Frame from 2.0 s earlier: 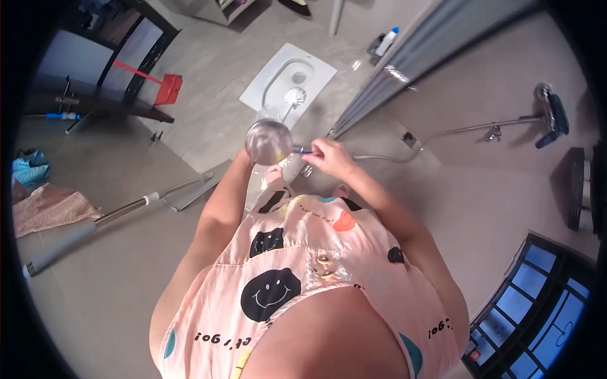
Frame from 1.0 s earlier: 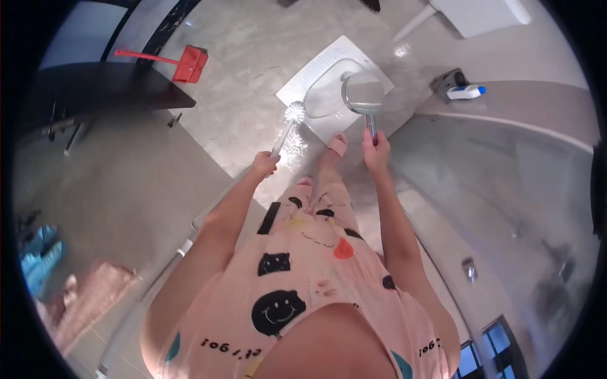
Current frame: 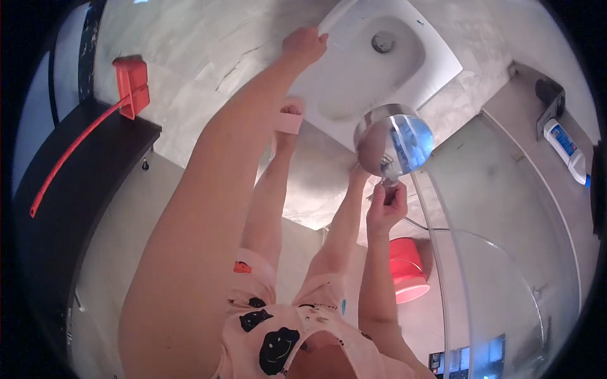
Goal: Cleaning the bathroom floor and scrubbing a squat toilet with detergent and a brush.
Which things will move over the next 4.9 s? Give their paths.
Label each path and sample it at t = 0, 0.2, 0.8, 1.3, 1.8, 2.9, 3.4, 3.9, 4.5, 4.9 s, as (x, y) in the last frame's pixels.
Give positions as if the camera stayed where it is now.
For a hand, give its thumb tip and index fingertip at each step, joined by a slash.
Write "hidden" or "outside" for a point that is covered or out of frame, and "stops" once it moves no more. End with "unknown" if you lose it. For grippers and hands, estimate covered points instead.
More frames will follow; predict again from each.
white toilet brush: (340, 10) (293, 69) (408, 81) (435, 88) (424, 62) (426, 116) (364, 148) stops
chrome handheld shower head: (394, 150) (414, 159) (470, 170) (493, 189) (502, 205) (518, 222) (530, 219) (529, 198) (561, 210) (574, 189)
left hand: (323, 44)/(311, 43) (285, 104)/(277, 92) (384, 86)/(375, 80) (413, 94)/(403, 89) (413, 84)/(401, 76) (411, 121)/(403, 110) (350, 176)/(338, 170) (350, 183)/(343, 179) (355, 180)/(348, 178) (356, 177)/(347, 177)
right hand: (380, 186)/(385, 184) (394, 192)/(396, 189) (445, 191)/(438, 185) (467, 206)/(459, 202) (478, 216)/(470, 215) (495, 223)/(489, 222) (508, 214)/(500, 212) (500, 199)/(496, 205) (536, 204)/(525, 205) (549, 185)/(539, 190)

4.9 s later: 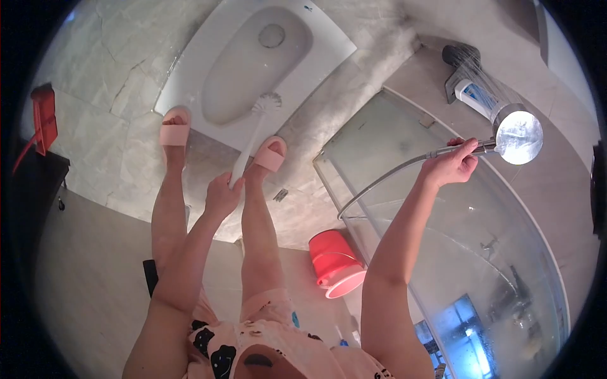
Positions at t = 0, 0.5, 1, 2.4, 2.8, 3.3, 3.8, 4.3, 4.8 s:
white toilet brush: (250, 142) (237, 124) (226, 114) (162, 123) (133, 139) (153, 136) (203, 122) (252, 172) (259, 152)
chrome handheld shower head: (508, 137) (471, 110) (424, 139) (222, 176) (231, 113) (210, 149) (323, 184) (308, 192) (327, 190)
left hand: (242, 180)/(235, 181) (235, 169)/(231, 171) (229, 163)/(228, 167) (185, 162)/(189, 164) (159, 165)/(161, 159) (169, 161)/(173, 169) (208, 165)/(207, 170) (242, 198)/(233, 188) (246, 180)/(236, 175)
right hand: (474, 140)/(462, 148) (439, 123)/(431, 133) (399, 152)/(392, 160) (242, 199)/(251, 190) (234, 158)/(240, 159) (223, 183)/(232, 179) (300, 205)/(302, 208) (300, 213)/(305, 217) (312, 211)/(316, 215)

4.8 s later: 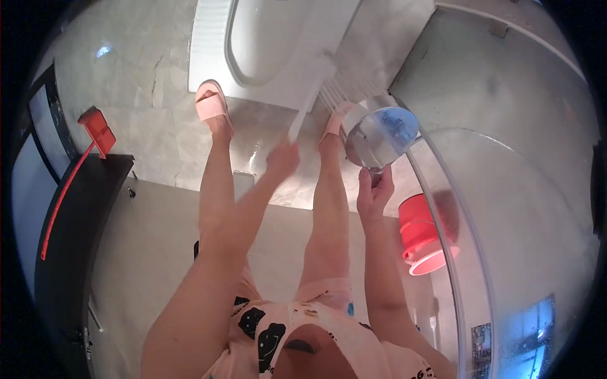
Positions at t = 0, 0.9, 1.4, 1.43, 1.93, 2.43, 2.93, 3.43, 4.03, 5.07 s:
white toilet brush: (305, 106) (304, 116) (304, 111) (309, 97) (303, 69) (293, 52) (200, 109) (196, 125) (189, 91) (265, 4)
chrome handheld shower head: (381, 138) (385, 157) (380, 159) (380, 157) (372, 156) (377, 157) (325, 145) (287, 112) (265, 99) outside
left hand: (295, 140)/(285, 136) (288, 148)/(280, 147) (294, 151)/(284, 146) (298, 135)/(289, 130) (293, 119)/(284, 113) (293, 101)/(285, 97) (210, 137)/(203, 140) (186, 150)/(176, 146) (179, 125)/(170, 124) (247, 28)/(236, 32)
right hand: (362, 168)/(370, 173) (363, 185)/(371, 181) (365, 188)/(371, 179) (363, 186)/(369, 179) (354, 183)/(363, 181) (362, 186)/(370, 180) (320, 175)/(332, 170) (271, 152)/(282, 143) (253, 137)/(268, 131) (368, 32)/(350, 42)

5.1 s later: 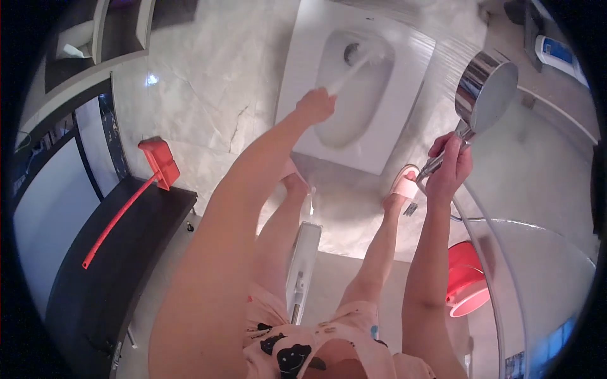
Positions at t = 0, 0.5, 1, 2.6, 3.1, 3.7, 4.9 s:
white toilet brush: (348, 75) (347, 45) (272, 30) (332, 120) (309, 128) (316, 135) (334, 137)
chrome handheld shower head: (482, 99) (504, 116) (511, 124) (420, 184) (422, 186) (410, 194) (422, 189)
left hand: (333, 96)/(321, 97) (342, 76)/(337, 73) (270, 75)/(270, 68) (312, 139)/(304, 138) (286, 122)/(287, 119) (292, 140)/(289, 135) (348, 163)/(347, 168)
right hand: (456, 138)/(443, 141) (476, 146)/(464, 149) (483, 153)/(472, 157) (411, 217)/(411, 220) (412, 214)/(413, 216) (403, 220)/(407, 220) (415, 213)/(416, 216)

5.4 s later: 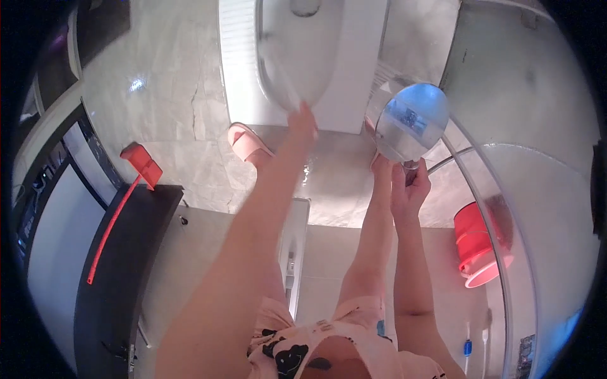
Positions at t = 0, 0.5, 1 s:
white toilet brush: (287, 83) (270, 47) (265, 106)
chrome handheld shower head: (410, 126) (393, 105) (396, 127)
left hand: (303, 100)/(308, 108) (283, 70)/(277, 78) (232, 126)/(234, 123)
right hand: (392, 164)/(402, 165) (382, 150)/(396, 147) (394, 166)/(401, 168)

